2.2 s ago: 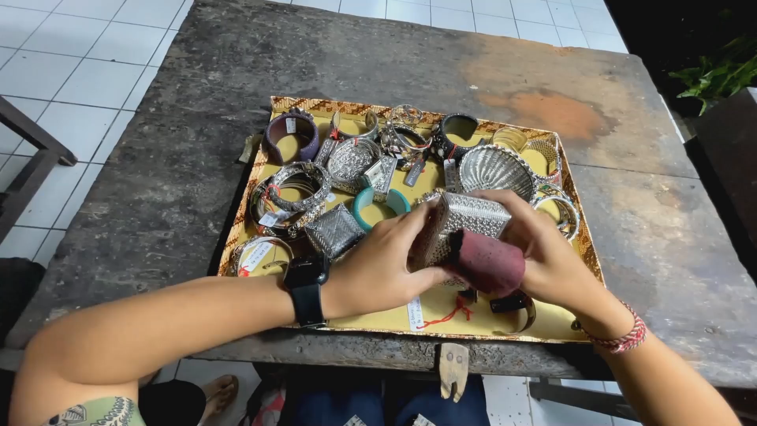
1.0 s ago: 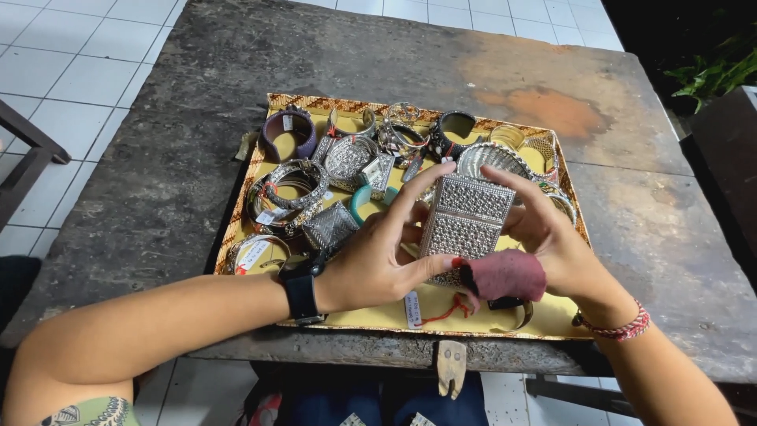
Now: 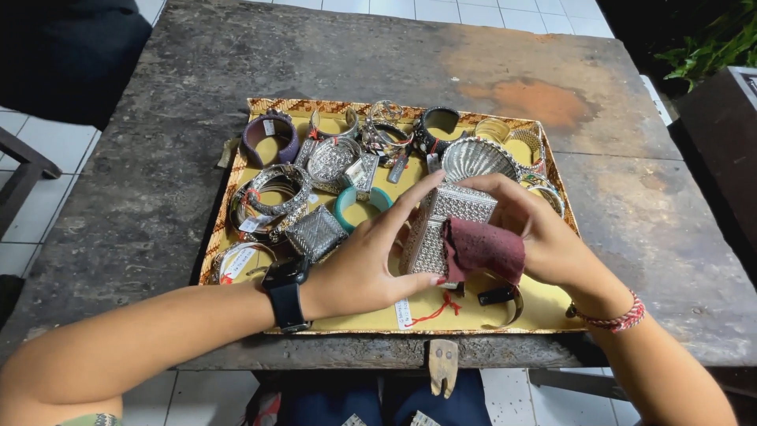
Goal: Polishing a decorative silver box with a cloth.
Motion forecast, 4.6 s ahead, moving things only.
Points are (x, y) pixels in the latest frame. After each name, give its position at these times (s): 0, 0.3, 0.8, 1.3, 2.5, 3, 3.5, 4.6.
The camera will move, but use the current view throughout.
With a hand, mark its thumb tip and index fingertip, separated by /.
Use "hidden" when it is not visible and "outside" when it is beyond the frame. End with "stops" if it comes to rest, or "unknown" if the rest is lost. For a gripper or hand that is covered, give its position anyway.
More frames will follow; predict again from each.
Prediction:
embossed rectangular silver box: (447, 232) (440, 245) (446, 234) (435, 229) (444, 257) (437, 266) (443, 271) (456, 256)
maroon polishing cloth: (484, 252) (470, 254) (484, 249) (469, 256) (500, 265) (489, 269) (466, 289) (513, 266)
left hand: (439, 282)/(439, 172) (437, 290)/(461, 199) (427, 250)/(418, 175) (422, 229)/(402, 158) (440, 273)/(454, 240) (424, 273)/(456, 250) (410, 271)/(459, 258) (433, 274)/(442, 236)
right hand: (466, 231)/(454, 191) (461, 229)/(464, 231) (472, 225)/(476, 236) (458, 238)/(459, 218) (477, 284)/(438, 226) (466, 278)/(431, 233) (441, 287)/(420, 238) (491, 281)/(441, 214)

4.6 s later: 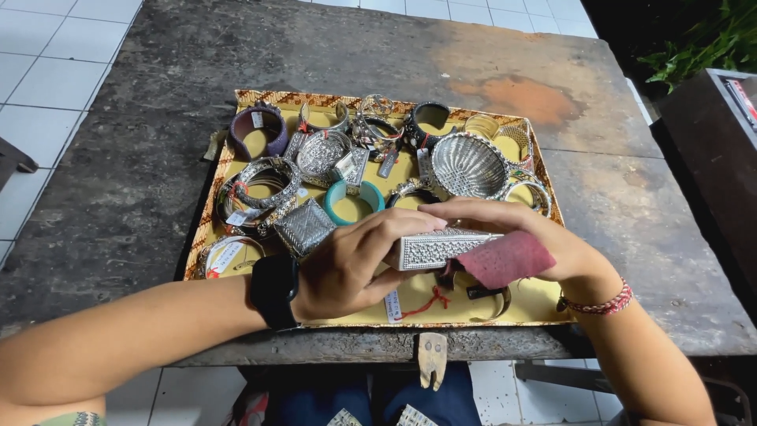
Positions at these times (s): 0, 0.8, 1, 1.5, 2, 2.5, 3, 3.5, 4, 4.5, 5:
embossed rectangular silver box: (447, 250) (443, 252) (441, 257) (435, 238) (426, 226) (438, 219) (443, 221) stops
maroon polishing cloth: (503, 259) (460, 273) (462, 276) (478, 252) (500, 230) (486, 244) (490, 223) (491, 216) (485, 223) (486, 222) (489, 211)
left hand: (424, 268)/(434, 229) (412, 260)/(445, 249) (414, 266)/(443, 252) (428, 262)/(438, 232) (425, 257)/(415, 220) (387, 233)/(433, 201) (394, 224)/(441, 204) (408, 234)/(442, 208) (389, 227)/(440, 205) (397, 229)/(438, 201) (406, 230)/(443, 205)
right hand: (482, 273)/(433, 208) (436, 265)/(413, 221) (447, 267)/(418, 226) (455, 254)/(428, 207) (474, 212)/(454, 170) (448, 233)/(431, 185) (475, 224)/(453, 238) (464, 214)/(463, 263) (464, 232)/(462, 232) (460, 234)/(436, 183) (487, 217)/(438, 191)

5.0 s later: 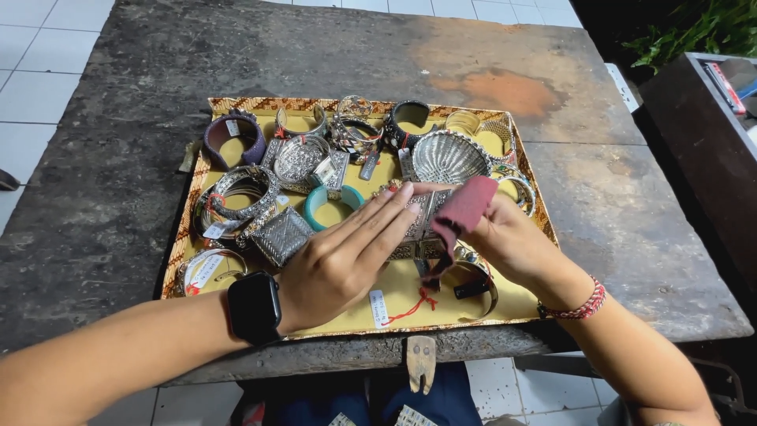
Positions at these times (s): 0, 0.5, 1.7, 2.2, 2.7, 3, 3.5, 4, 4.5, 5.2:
embossed rectangular silver box: (418, 226) (417, 229) (419, 230) (389, 211) (392, 221) (393, 232) (403, 243) (409, 237) (405, 226) (409, 233)
maroon polishing cloth: (465, 209) (464, 199) (466, 199) (475, 177) (452, 224) (430, 234) (418, 236) (409, 263) (411, 254) (404, 257)
left hand: (380, 235)/(415, 207) (372, 237)/(416, 208) (367, 236)/(411, 211) (389, 235)/(376, 184) (394, 246)/(382, 193) (398, 265)/(388, 200) (400, 268)/(413, 219) (399, 271)/(415, 214) (397, 265)/(411, 215) (386, 272)/(400, 213)
right hand: (462, 217)/(415, 191) (460, 204)/(426, 219) (458, 210)/(416, 193) (479, 177)/(454, 169) (451, 196)/(444, 160) (431, 212)/(433, 172) (432, 212)/(422, 209) (413, 249)/(442, 219) (417, 238)/(427, 208) (415, 238)/(433, 210)

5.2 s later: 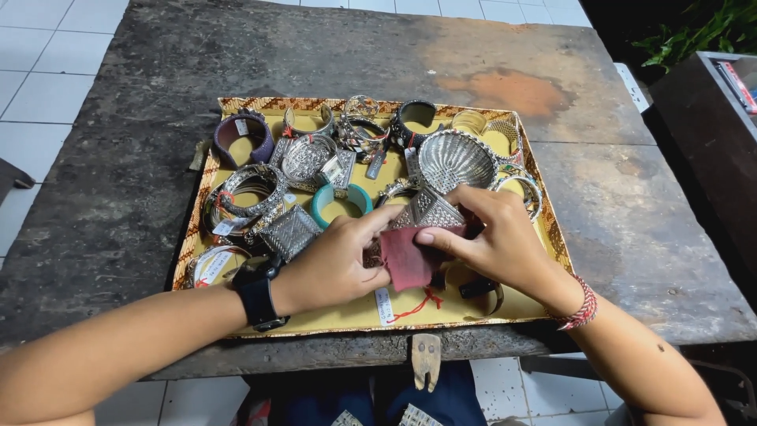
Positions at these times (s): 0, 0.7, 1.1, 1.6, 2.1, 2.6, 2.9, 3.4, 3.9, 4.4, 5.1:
maroon polishing cloth: (410, 256) (422, 231) (414, 251) (410, 255) (410, 252) (409, 250) (419, 217) (419, 218) (416, 228) (413, 240) (409, 246)
left hand: (393, 270)/(407, 212) (400, 269)/(412, 215) (402, 271)/(415, 216) (400, 277)/(414, 224) (397, 267)/(408, 214) (396, 264)/(405, 215) (402, 254)/(406, 204) (404, 252)/(410, 204) (397, 261)/(396, 209) (399, 278)/(409, 215) (394, 259)/(399, 210)
right hand: (422, 237)/(441, 210) (446, 211)/(441, 213) (428, 229)/(443, 217) (428, 233)/(447, 226) (426, 232)/(443, 208) (426, 230)/(442, 205) (444, 201)/(429, 192) (447, 200)/(429, 196) (441, 209)/(430, 203) (438, 215)/(438, 219) (424, 227)/(430, 194)

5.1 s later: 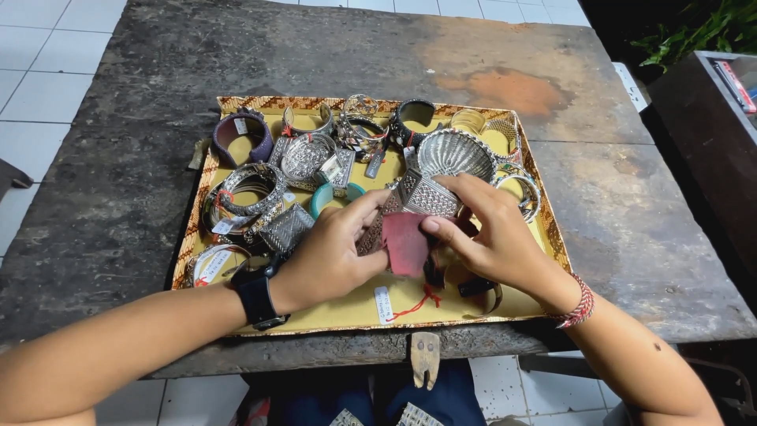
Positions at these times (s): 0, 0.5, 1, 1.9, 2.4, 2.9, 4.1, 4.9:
embossed rectangular silver box: (410, 217) (410, 215) (411, 217) (394, 204) (399, 209) (408, 225) (400, 224) (413, 253)
maroon polishing cloth: (409, 243) (408, 247) (420, 251) (413, 239) (436, 216) (414, 238) (447, 199) (417, 249)
left hand: (394, 256)/(399, 208) (401, 253)/(409, 201) (406, 239)/(409, 160) (383, 204)/(374, 170) (391, 219)/(381, 170) (394, 235)/(406, 168) (400, 230)/(401, 173) (406, 280)/(428, 221)
right hand: (424, 224)/(430, 191) (419, 230)/(428, 180) (427, 224)/(428, 161) (416, 252)/(416, 190) (436, 215)/(438, 181) (431, 245)/(428, 165) (466, 190)/(460, 173) (420, 233)/(420, 205)

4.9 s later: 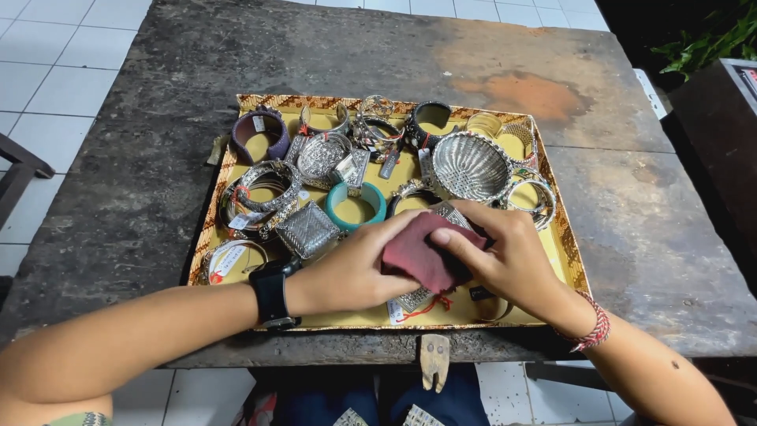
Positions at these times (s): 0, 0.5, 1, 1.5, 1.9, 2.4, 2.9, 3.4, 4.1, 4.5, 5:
embossed rectangular silver box: (426, 256) (424, 246) (409, 224) (421, 233) (432, 242) (432, 242) (423, 238) (417, 239) (422, 248) (416, 258) (439, 254)
maroon polishing cloth: (429, 252) (429, 247) (448, 218) (459, 227) (432, 253) (435, 256) (445, 224) (456, 237) (500, 207) (438, 256) (416, 278)
left hand: (418, 282)/(441, 224) (413, 274)/(434, 213) (419, 245)/(395, 150) (428, 259)/(430, 186) (382, 232)/(437, 221) (376, 246)/(441, 220) (426, 258)/(432, 205) (426, 258)/(412, 215) (430, 271)/(427, 227) (410, 236)/(409, 241) (429, 286)/(429, 243)
right hand: (434, 235)/(433, 208) (438, 236)/(458, 228) (468, 199)/(446, 212) (477, 214)/(450, 208) (445, 260)/(442, 204) (453, 256)/(434, 195) (461, 225)/(437, 191) (470, 235)/(426, 201) (512, 193)/(490, 178) (455, 249)/(429, 216) (453, 255)/(413, 222)

